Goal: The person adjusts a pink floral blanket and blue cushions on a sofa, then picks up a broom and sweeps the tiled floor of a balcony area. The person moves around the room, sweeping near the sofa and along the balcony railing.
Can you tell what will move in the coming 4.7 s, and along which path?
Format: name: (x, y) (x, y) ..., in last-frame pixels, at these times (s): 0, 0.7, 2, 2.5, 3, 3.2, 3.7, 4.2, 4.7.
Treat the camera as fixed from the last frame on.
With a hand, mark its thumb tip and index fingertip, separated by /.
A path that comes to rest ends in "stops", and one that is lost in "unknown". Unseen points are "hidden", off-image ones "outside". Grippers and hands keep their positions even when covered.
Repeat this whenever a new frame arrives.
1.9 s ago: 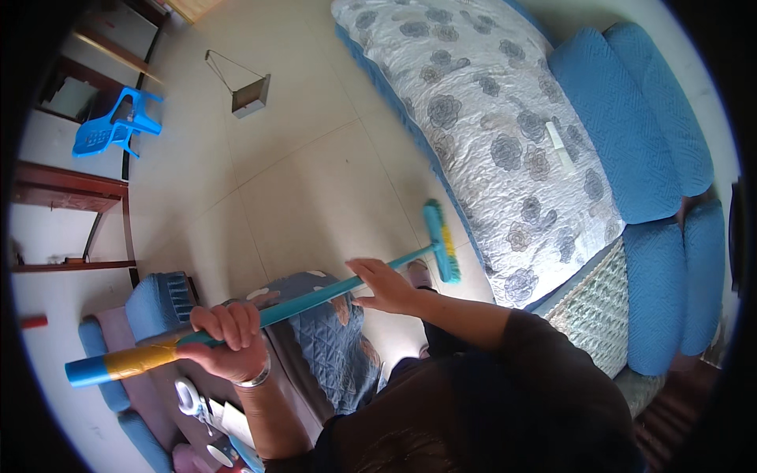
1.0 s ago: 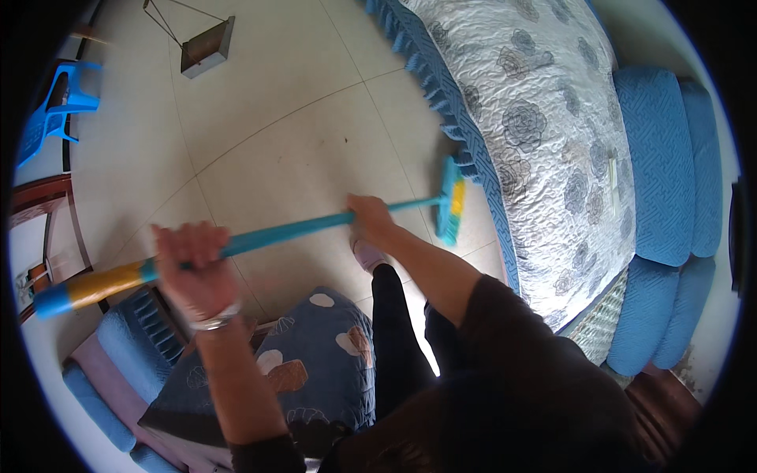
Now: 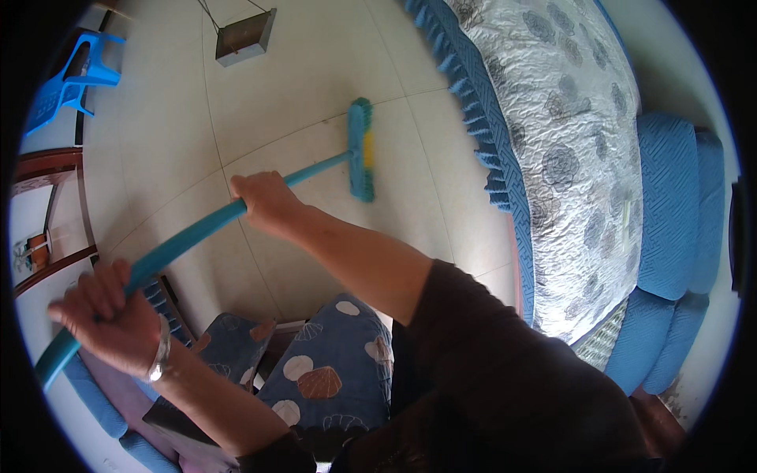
teal and yellow broom: (237, 209) (266, 173) (227, 186) (359, 160) (350, 92) (321, 78) (311, 82) (248, 34) (316, 64)
left hand: (60, 298)/(100, 312) (121, 243)/(145, 264) (118, 193)/(148, 218) (260, 121)/(276, 138) (298, 44)/(303, 59) (243, 46)/(251, 58) (233, 52)/(239, 65) (152, 14)/(157, 31) (248, 27)/(255, 37)
right hand: (255, 203)/(250, 197) (284, 175)/(279, 173) (238, 204)/(240, 193) (381, 182)/(385, 175) (374, 122)/(380, 119) (338, 100)/(341, 96) (335, 104)/(340, 104) (256, 58)/(262, 56) (335, 92)/(340, 90)

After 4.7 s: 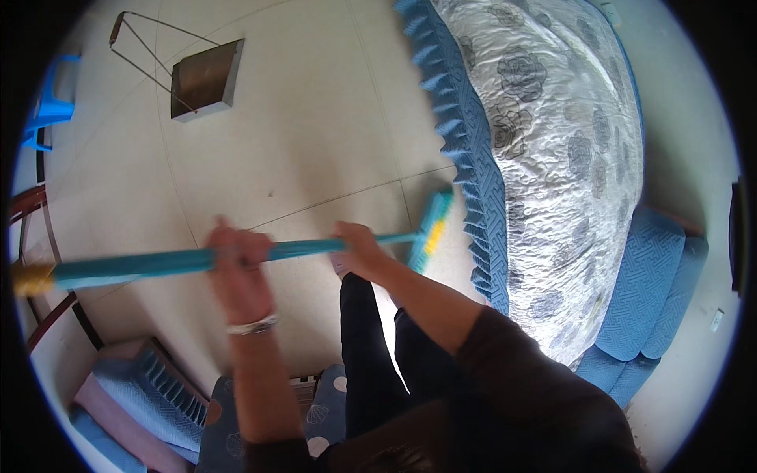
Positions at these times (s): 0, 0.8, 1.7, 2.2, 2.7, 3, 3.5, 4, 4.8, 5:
teal and yellow broom: (317, 246) (313, 225) (213, 231) (331, 247) (248, 235) (405, 297) (430, 257) (444, 253) (417, 232) (381, 180)
left hand: (213, 229)/(232, 255) (191, 226)/(212, 251) (82, 284)/(108, 309) (243, 227)/(252, 247) (69, 285)/(98, 322) (393, 262)/(390, 282) (428, 220)/(430, 231) (509, 184)/(469, 244) (398, 156)/(404, 182) (289, 46)/(300, 110)
right hand: (334, 242)/(340, 241) (330, 221)/(331, 214) (236, 218)/(240, 217) (351, 242)/(359, 244) (265, 225)/(272, 223) (402, 303)/(408, 303) (412, 257)/(419, 259) (404, 252)/(407, 249) (396, 239)/(403, 234) (359, 182)/(364, 180)

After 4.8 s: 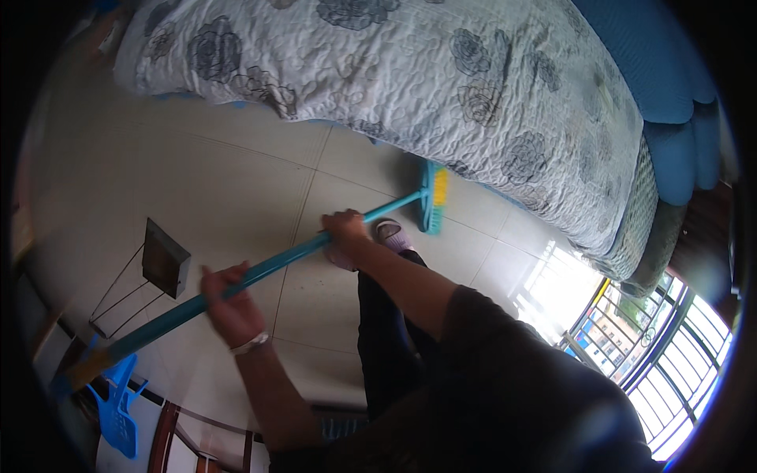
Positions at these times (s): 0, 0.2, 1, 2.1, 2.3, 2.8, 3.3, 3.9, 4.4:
teal and yellow broom: (312, 245) (226, 280) (207, 342) (189, 347) (192, 310) (135, 295) (92, 276) (53, 228) (57, 181)
left hand: (204, 275)/(223, 280) (123, 360)/(146, 364) (156, 426)/(180, 434) (171, 435)/(186, 432) (161, 387)/(174, 387) (107, 389)/(122, 388) (59, 355)/(70, 357) (32, 322)/(38, 315) (34, 263)/(36, 249)
right hand: (331, 240)/(331, 232) (244, 264)/(244, 260) (221, 317)/(224, 312) (216, 295)/(212, 295) (225, 264)/(220, 265) (173, 258)/(169, 261) (128, 250)/(126, 253) (82, 210)/(81, 213) (82, 163)/(81, 168)

